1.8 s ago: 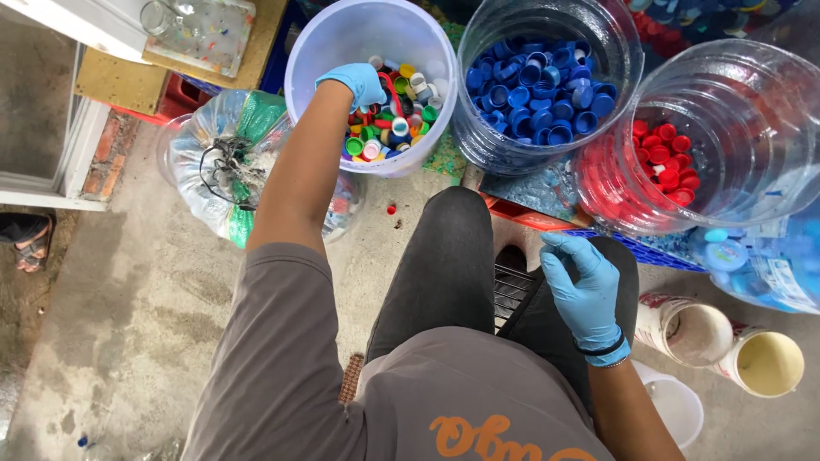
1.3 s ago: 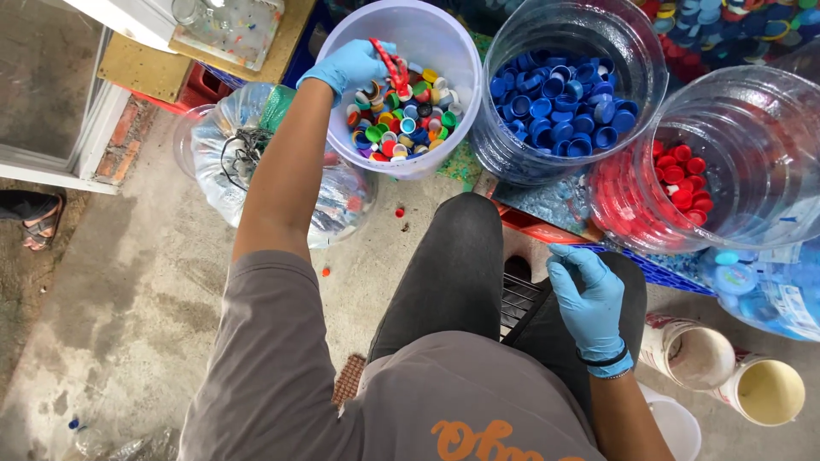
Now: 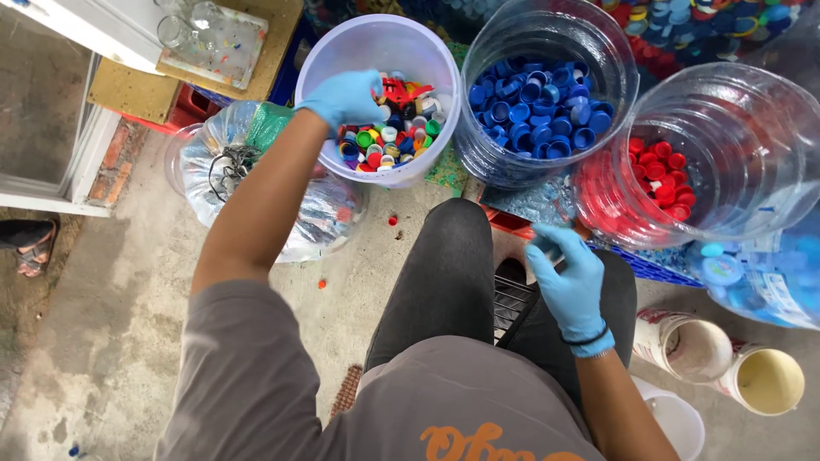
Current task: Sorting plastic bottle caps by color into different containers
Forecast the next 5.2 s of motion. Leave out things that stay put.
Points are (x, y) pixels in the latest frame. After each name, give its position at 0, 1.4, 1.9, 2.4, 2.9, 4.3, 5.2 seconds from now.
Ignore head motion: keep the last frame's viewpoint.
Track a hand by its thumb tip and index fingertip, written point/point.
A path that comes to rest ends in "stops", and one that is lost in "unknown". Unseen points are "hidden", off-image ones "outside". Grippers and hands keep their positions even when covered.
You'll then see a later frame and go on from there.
left hand: (386, 116)/(379, 98) (402, 140)/(415, 131) (394, 120)/(397, 108) (383, 132)/(382, 126) (415, 129)/(412, 123) (402, 119)/(403, 117) (409, 127)/(412, 118)
right hand: (527, 245)/(535, 224) outside (744, 282)/(764, 258) (691, 257)/(704, 234) (661, 249)/(669, 225) (651, 252)/(658, 230) (652, 253)/(661, 232)

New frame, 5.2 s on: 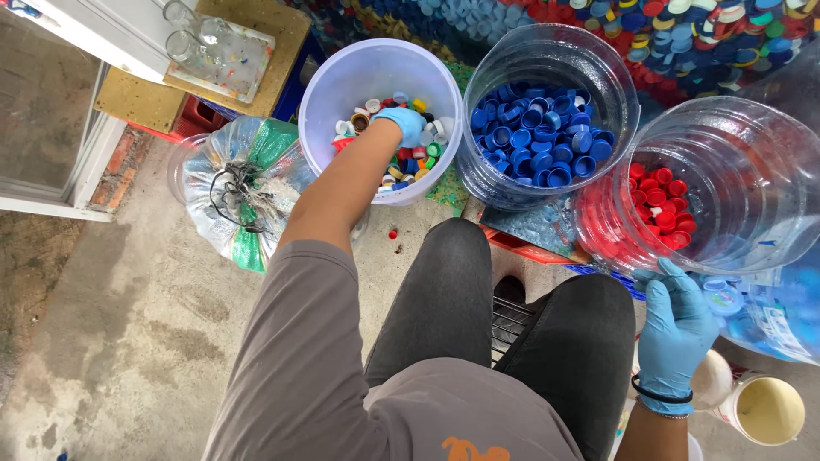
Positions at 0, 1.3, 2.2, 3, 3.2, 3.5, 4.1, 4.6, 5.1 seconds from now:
left hand: (414, 146)/(418, 136) (407, 132)/(410, 139) (579, 156)/(589, 151) (361, 149)/(358, 145) (368, 148)/(376, 120) (388, 109)/(377, 105) (419, 94)/(406, 96) (427, 98)/(414, 102) (508, 237)/(524, 210)
right hand: (656, 282)/(665, 261) (619, 266)/(623, 247) (555, 186)/(635, 136) unknown

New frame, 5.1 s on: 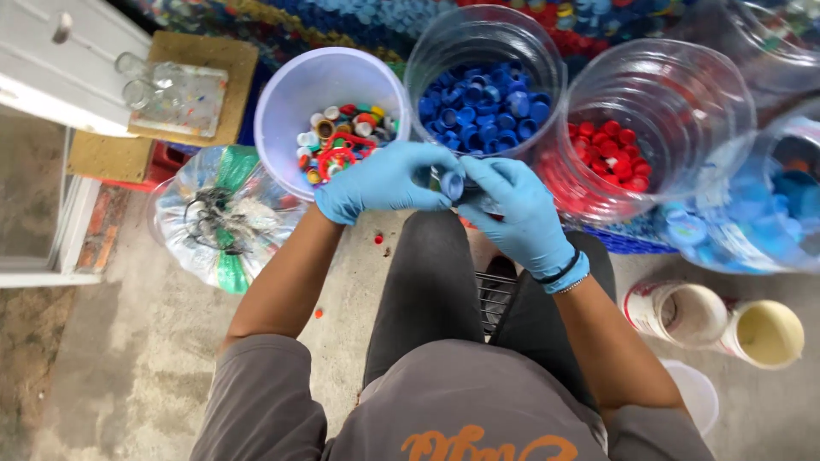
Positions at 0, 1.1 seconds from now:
small pale blue cap: (452, 186) outside
left hand: (451, 204)/(460, 176) (374, 154)/(375, 139)
right hand: (455, 203)/(461, 160) outside

